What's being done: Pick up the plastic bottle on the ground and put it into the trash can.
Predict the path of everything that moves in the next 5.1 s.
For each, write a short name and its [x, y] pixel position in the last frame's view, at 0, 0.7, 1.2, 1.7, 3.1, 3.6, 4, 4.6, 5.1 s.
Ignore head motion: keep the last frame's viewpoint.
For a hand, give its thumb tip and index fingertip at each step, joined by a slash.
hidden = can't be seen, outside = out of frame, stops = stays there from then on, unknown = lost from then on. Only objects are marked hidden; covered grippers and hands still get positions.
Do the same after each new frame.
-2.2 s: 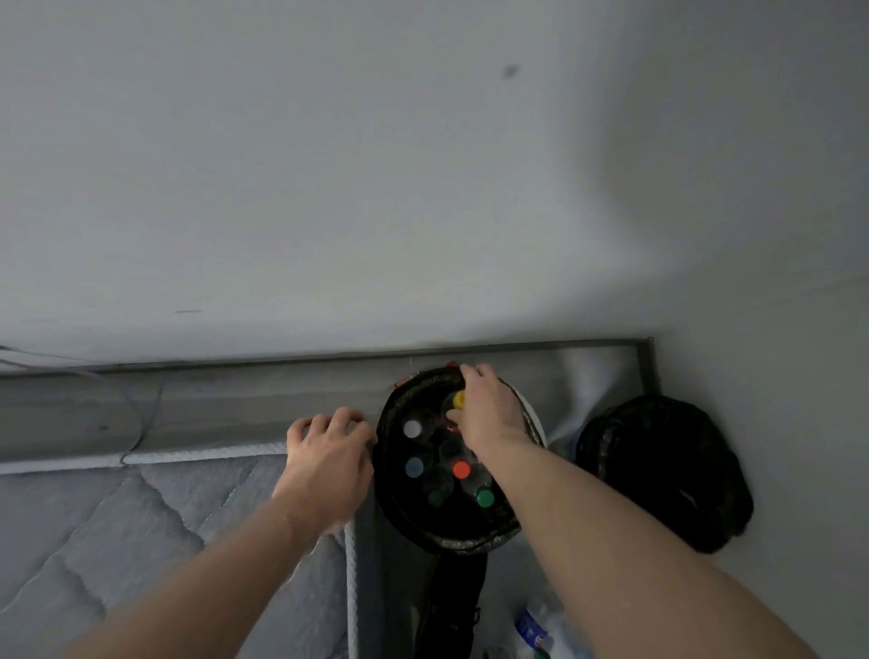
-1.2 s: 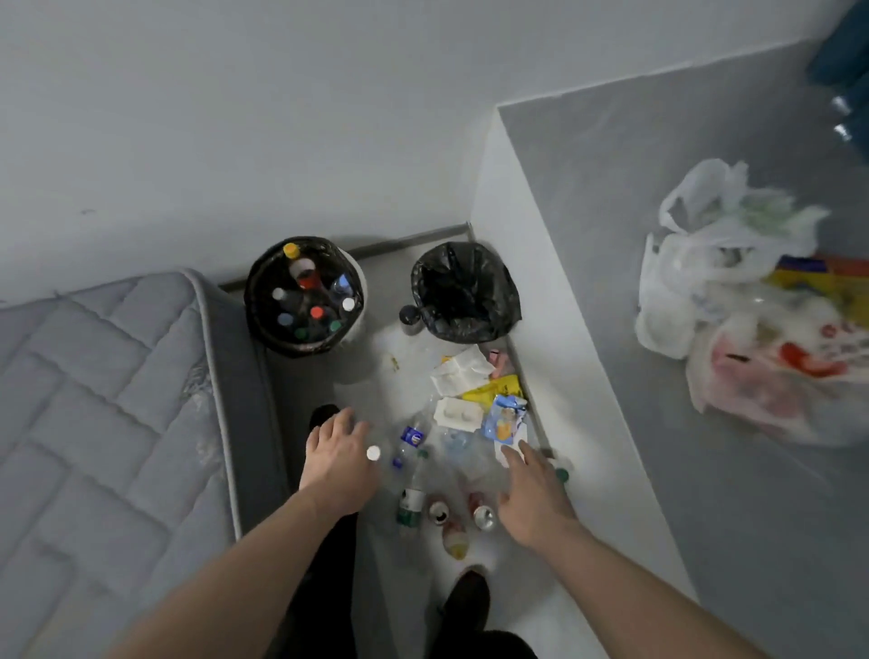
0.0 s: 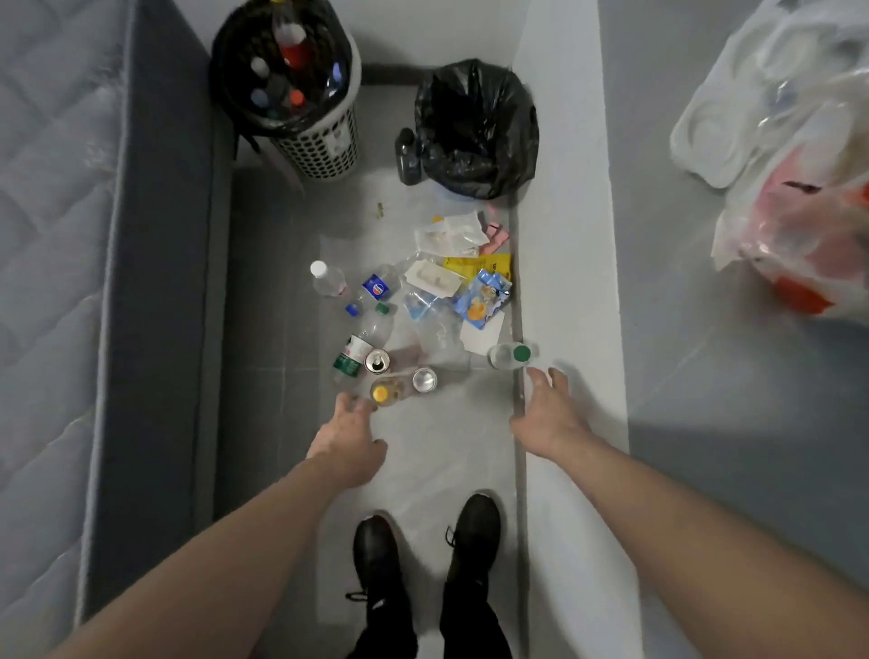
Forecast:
yellow-capped bottle with red label: [388, 391] [399, 416] [373, 541] [226, 608] outside outside outside outside [239, 13]
green-capped water bottle: [511, 356] [501, 393] [534, 543] [552, 647] outside outside outside outside [300, 23]
left hand: [379, 441]/[372, 408] [383, 435]/[395, 426] [356, 564]/[361, 555] outside unknown
right hand: [520, 417]/[530, 371] [514, 399]/[506, 391] [557, 552]/[543, 535] outside outside outside outside outside outside

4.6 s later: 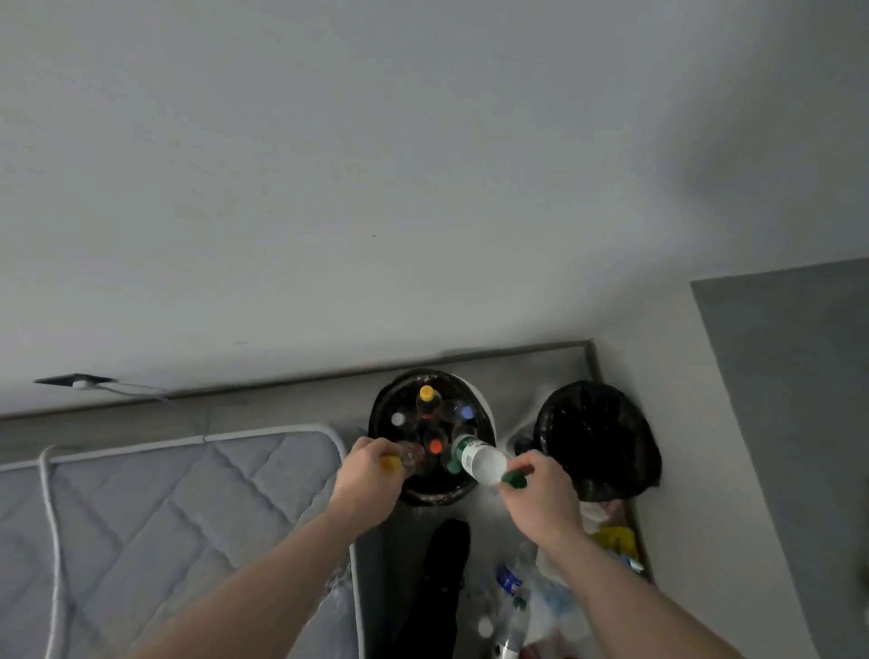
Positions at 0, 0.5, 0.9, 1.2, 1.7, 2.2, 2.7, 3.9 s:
yellow-capped bottle with red label: [403, 458] [405, 430] [401, 420] [400, 419] [397, 401] stops
green-capped water bottle: [483, 462] [459, 433] [455, 424] [453, 419] [453, 412] [453, 403] stops
left hand: [399, 462]/[404, 456] [397, 425]/[406, 419] [390, 411]/[391, 399] [395, 405]/[390, 403] [399, 388]/[381, 370] [394, 402]/[383, 367] [439, 519]/[448, 471] outside
right hand: [499, 484]/[505, 470] [466, 440]/[472, 427] [464, 423]/[468, 408] [459, 412]/[463, 399] [455, 398]/[470, 375] [465, 411]/[488, 374] [534, 536]/[550, 496] outside

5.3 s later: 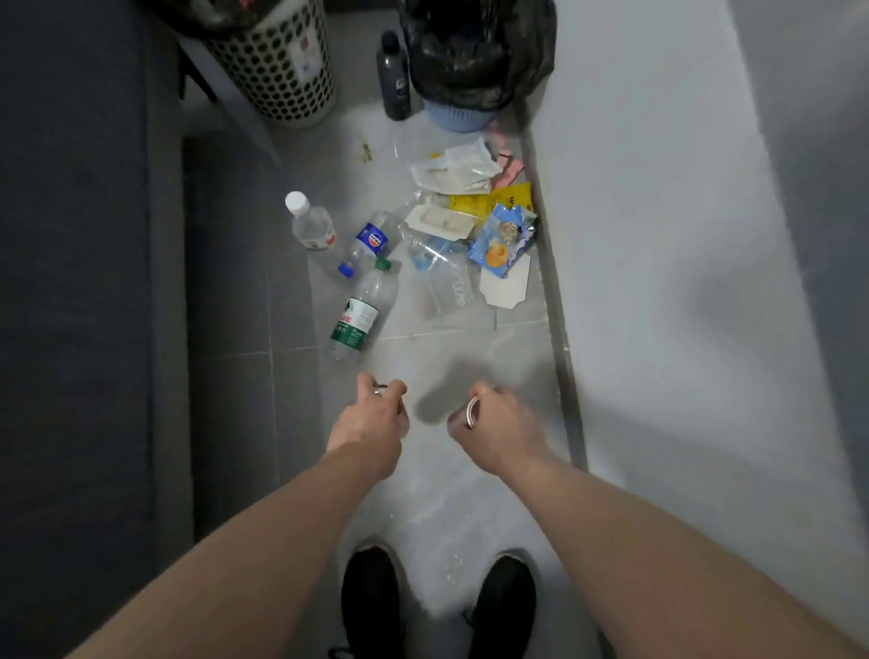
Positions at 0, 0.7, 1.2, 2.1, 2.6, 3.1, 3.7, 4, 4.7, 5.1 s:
red soda can: [388, 404] hidden hidden hidden outside outside outside outside outside outside
red soda can: [467, 416] hidden hidden hidden hidden outside outside outside outside outside

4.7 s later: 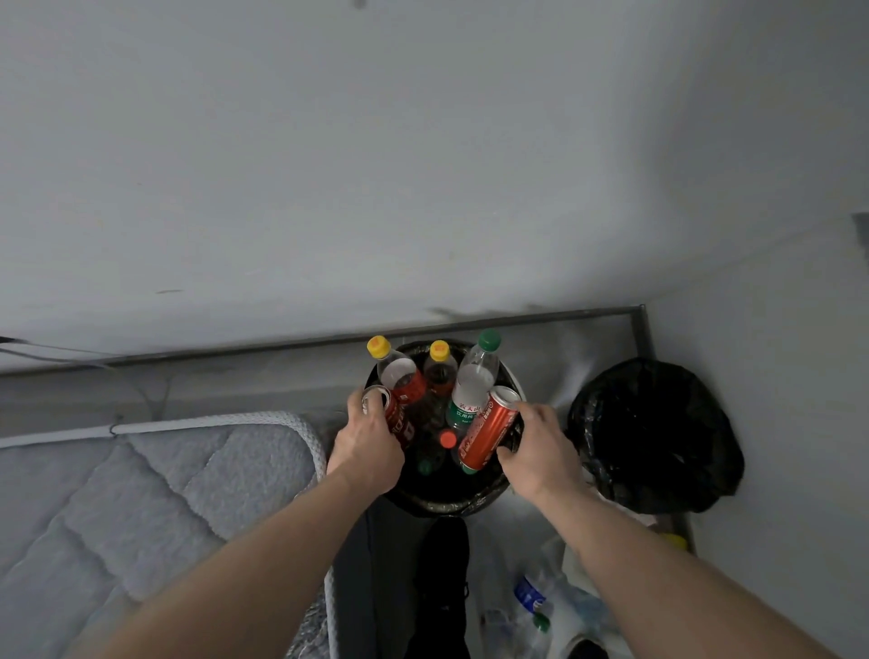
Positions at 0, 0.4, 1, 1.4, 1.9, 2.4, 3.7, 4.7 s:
white-capped clear bottle: [497, 635] [497, 635] [497, 635] [497, 635] [497, 635] outside hidden hidden
green-capped water bottle: [536, 639] [536, 639] [536, 639] [536, 639] [536, 639] outside hidden hidden
left hand: [388, 438]/[379, 395] [416, 493]/[421, 456] outside/[530, 641] outside outside outside unknown
right hand: [500, 445]/[513, 403] [521, 514]/[536, 456] outside outside outside outside unknown

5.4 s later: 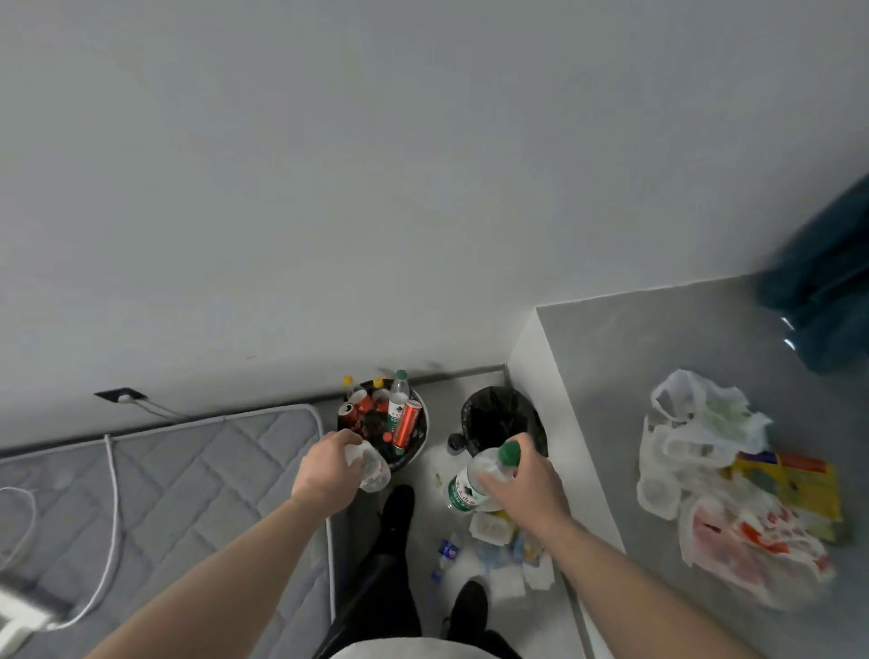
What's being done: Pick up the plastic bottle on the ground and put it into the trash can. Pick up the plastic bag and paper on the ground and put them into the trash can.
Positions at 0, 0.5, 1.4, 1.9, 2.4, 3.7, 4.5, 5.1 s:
white-capped clear bottle: [368, 466] [359, 407] [355, 413] [347, 412] [352, 414] hidden hidden hidden
green-capped water bottle: [481, 478] [414, 400] [384, 417] [386, 417] [405, 414] stops
plastic bag with red print: [751, 543] [751, 543] [751, 543] [751, 543] [751, 543] [751, 543] [744, 542] [706, 550]
left hand: [361, 457]/[361, 441] [355, 409]/[355, 402] [347, 416]/[350, 406] [350, 425]/[354, 414] [388, 447]/[396, 435] [657, 548]/[664, 533] [734, 482]/[734, 469] [737, 466]/[731, 451]
right hand: [481, 475]/[503, 455] [414, 402]/[439, 392] [389, 413]/[391, 403] [394, 424]/[396, 391] [428, 460]/[443, 435] outside [825, 549]/[855, 544] [804, 600]/[823, 583]

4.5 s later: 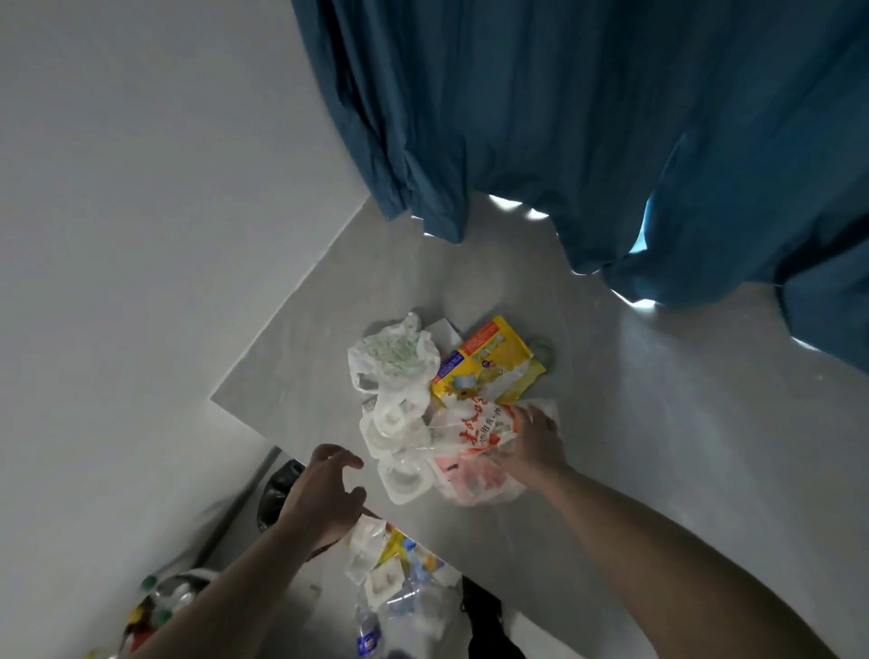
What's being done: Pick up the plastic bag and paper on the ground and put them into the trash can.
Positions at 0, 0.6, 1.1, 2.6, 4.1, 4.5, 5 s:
white plastic bag with green print: [394, 361] [395, 364] [391, 381] outside [290, 507] [291, 508] [324, 504]
plastic bag with red print: [482, 448] [485, 465] [502, 465] [367, 622] [390, 556] [374, 555] [370, 551]
left hand: [361, 485]/[362, 463] [414, 412]/[411, 395] [349, 417]/[343, 373] outside [306, 515]/[309, 502] [276, 543]/[279, 520] [327, 530]/[319, 522]
right hand: [473, 453]/[507, 406] [523, 474]/[532, 437] [550, 457]/[551, 438] outside [369, 576]/[384, 570] [347, 587]/[356, 587] [335, 571]/[346, 573]

